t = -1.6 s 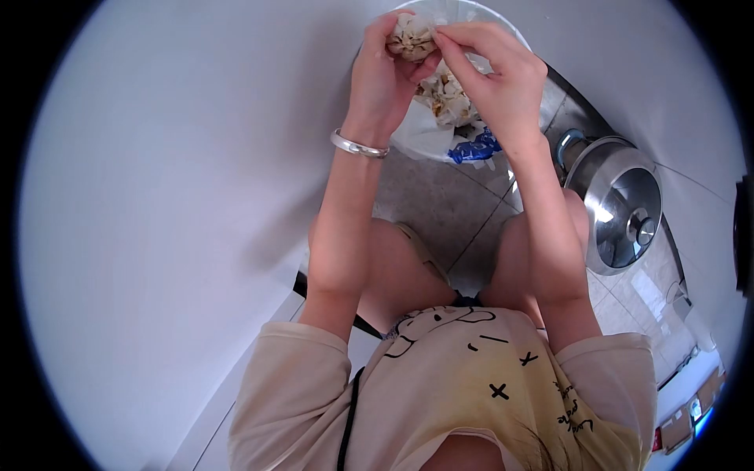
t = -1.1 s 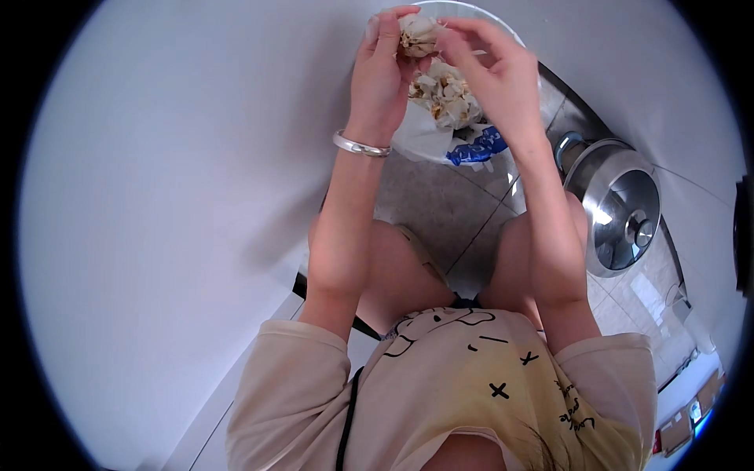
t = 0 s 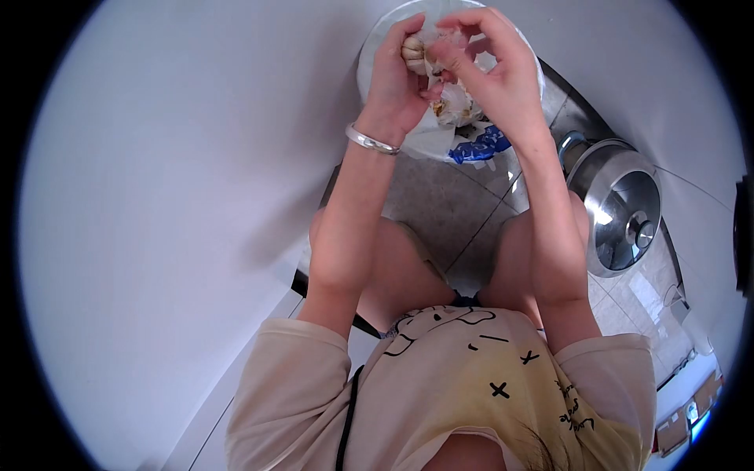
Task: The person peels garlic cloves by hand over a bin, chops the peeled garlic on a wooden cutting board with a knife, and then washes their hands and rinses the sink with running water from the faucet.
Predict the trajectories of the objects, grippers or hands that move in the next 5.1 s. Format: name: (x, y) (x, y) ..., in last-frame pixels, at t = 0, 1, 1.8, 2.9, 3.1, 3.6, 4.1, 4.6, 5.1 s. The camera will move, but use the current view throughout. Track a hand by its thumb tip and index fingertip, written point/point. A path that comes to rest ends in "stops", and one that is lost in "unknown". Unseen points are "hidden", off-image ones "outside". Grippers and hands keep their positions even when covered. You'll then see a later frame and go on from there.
garlic bulb: (418, 52) (426, 54) (425, 63) (404, 39) (404, 39) (399, 38) (434, 71) (425, 64) (437, 55)
left hand: (415, 19)/(446, 41) (411, 19)/(451, 38) (418, 20)/(444, 43) (373, 19)/(423, 25) (378, 19)/(428, 24) (370, 20)/(427, 26) (464, 81)/(459, 60) (442, 50)/(452, 41) (423, 36)/(439, 35)
right hand: (445, 38)/(447, 19) (442, 45)/(439, 31) (484, 25)/(473, 21) (468, 46)/(473, 40) (442, 57)/(447, 48) (435, 80)/(434, 72) (478, 50)/(475, 44) (478, 57)/(480, 52) (440, 62)/(435, 30)

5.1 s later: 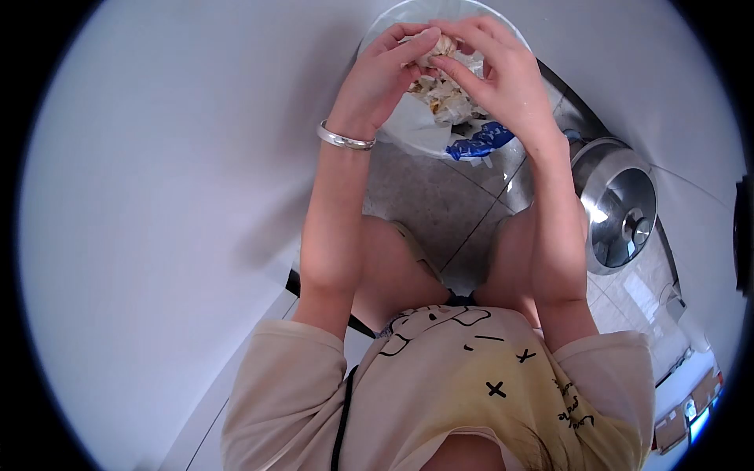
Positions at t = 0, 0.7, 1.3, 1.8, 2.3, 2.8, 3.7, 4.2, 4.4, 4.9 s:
garlic bulb: (436, 49) (432, 39) (433, 40) (432, 34) (421, 26) (402, 35) (422, 41) (442, 46) (421, 33) (414, 34)
left hand: (422, 31)/(438, 31) (432, 37)/(432, 24) (438, 34)/(437, 28) (432, 22)/(442, 20) (391, 9)/(421, 10) (435, 32)/(431, 16) (408, 15)/(428, 18) (425, 19)/(440, 16) (444, 36)/(435, 17) (432, 47)/(413, 20)
right hand: (439, 56)/(434, 24) (447, 55)/(442, 23) (442, 52)/(448, 31) (452, 41)/(458, 18) (461, 23)/outside (469, 22)/(449, 6) (462, 34)/(447, 24) (470, 19)/(452, 21) (470, 20)/(453, 14) (460, 40)/(456, 41)

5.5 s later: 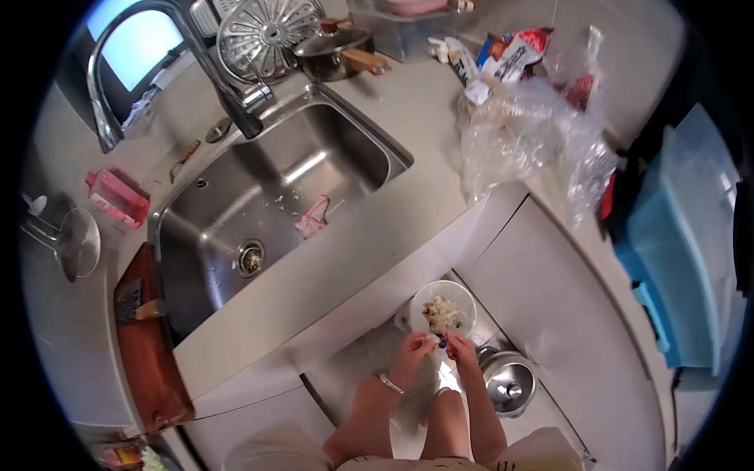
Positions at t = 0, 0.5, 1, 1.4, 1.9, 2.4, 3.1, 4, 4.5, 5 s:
garlic bulb: (431, 340) (340, 335) (243, 171) (258, 122) (262, 122) (256, 133) (278, 134) (247, 128) (235, 155) (236, 157)
pink dish: (412, 5) (412, 5) (412, 5) (409, 5) outside outside outside outside (399, 10) (403, 19)
left hand: (432, 344)/(430, 337) (316, 314)/(336, 305) (226, 162)/(243, 167) (240, 117)/(255, 125) (245, 115)/(257, 123) (239, 125)/(252, 133) (262, 125)/(271, 133) (229, 121)/(247, 126) (214, 147)/(234, 152) (214, 151)/(236, 153)
right hand: (450, 338)/(444, 337) (336, 386)/(357, 290) (434, 1)/(441, 11) (428, 4)/(445, 12) outside outside outside outside outside outside

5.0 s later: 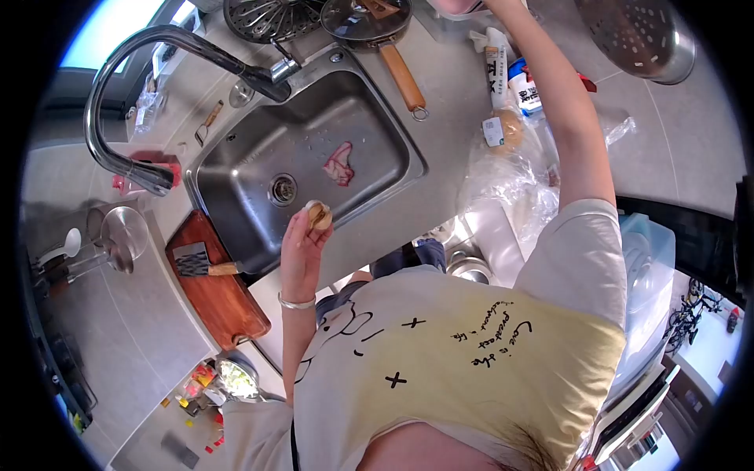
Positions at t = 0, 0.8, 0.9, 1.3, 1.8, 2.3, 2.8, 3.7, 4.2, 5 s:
garlic bulb: (318, 215) (350, 204) (361, 196) (417, 167) (459, 74) hidden hidden hidden hidden hidden
pink dish: (455, 4) (455, 77) stops
left hand: (300, 214)/(313, 205) (335, 204)/(340, 196) (346, 197)/(349, 189) (406, 170)/(404, 168) (343, 185)/(353, 182) (282, 243)/(289, 229) (216, 347)/(214, 334) (216, 348)/(215, 340) (217, 330)/(218, 327) (218, 328)/(220, 322)
right hand: outside (491, 80)/(491, 74) (484, 76)/(490, 73) (422, 191)/(415, 149) (452, 66)/(468, 57) (361, 134)/(340, 115) (224, 348)/(204, 343) (216, 342)/(215, 336) (219, 331)/(217, 326) (220, 320)/(219, 316)

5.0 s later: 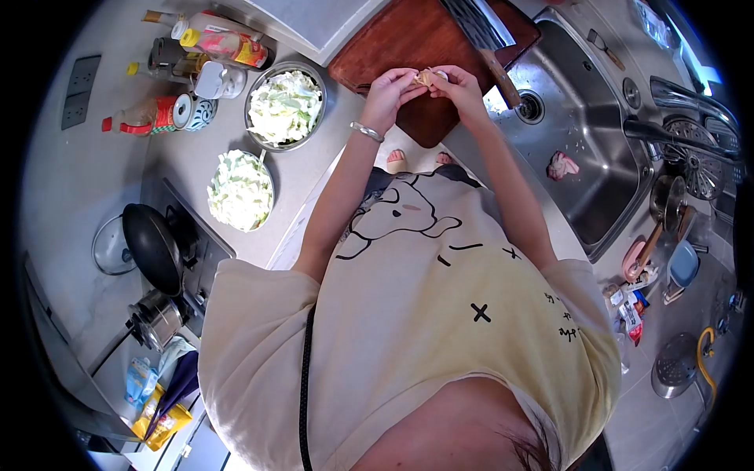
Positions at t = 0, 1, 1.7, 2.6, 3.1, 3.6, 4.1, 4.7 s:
left hand: (409, 72)/(417, 72) (426, 75)/(428, 74) (412, 73)/(417, 74) (406, 60)/(419, 66) (426, 66)/(431, 58) (429, 65)/(429, 58) (424, 68)/(429, 65) (445, 77)/(446, 67)
right hand: (432, 76)/(428, 71) (435, 82)/(432, 80) (446, 73)/(441, 70) (433, 75)/(431, 72) (541, 198)/(540, 189) (509, 270)/(512, 271) (522, 190)/(522, 186) (485, 65)/(502, 63)

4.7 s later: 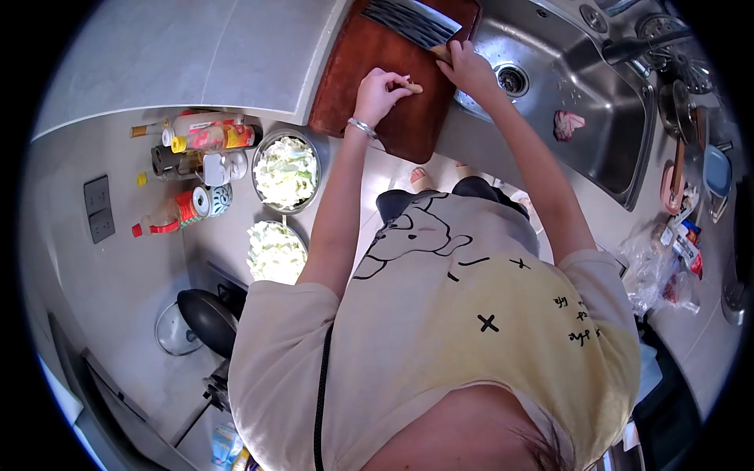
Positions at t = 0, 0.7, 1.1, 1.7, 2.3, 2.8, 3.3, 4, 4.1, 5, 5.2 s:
cleaver with wooden handle: (415, 24) (451, 62) (435, 71) (438, 61) (458, 55) (439, 86) (428, 97) (429, 89) (427, 89) (424, 71) (431, 36)
plump garlic clove: (412, 87) (416, 68) (416, 68) (416, 68) (416, 68) (416, 68) (416, 68) (416, 68) (416, 68) (405, 85) (405, 83)
slim garlic clove: (406, 89) (395, 90) (361, 108) (407, 117) (418, 88) (417, 99) stops
left hand: (409, 92)/(406, 81) (396, 89)/(389, 90) (353, 103)/(357, 107) (407, 106)/(406, 108) (417, 89)/(409, 77) (371, 105)/(366, 95) (340, 139)/(334, 133) (339, 142)/(333, 136) (342, 141)/(336, 134) (397, 94)/(389, 90) (402, 92)/(392, 85)
right hand: (441, 63)/(455, 53) (501, 103)/(511, 94) (486, 112)/(492, 99) (488, 92)/(495, 93) (510, 102)/(517, 105) (494, 126)/(502, 113) (488, 122)/(489, 106) (490, 107)/(492, 93) (490, 104)/(493, 92) (487, 88)/(500, 100) (468, 68)/(481, 63)

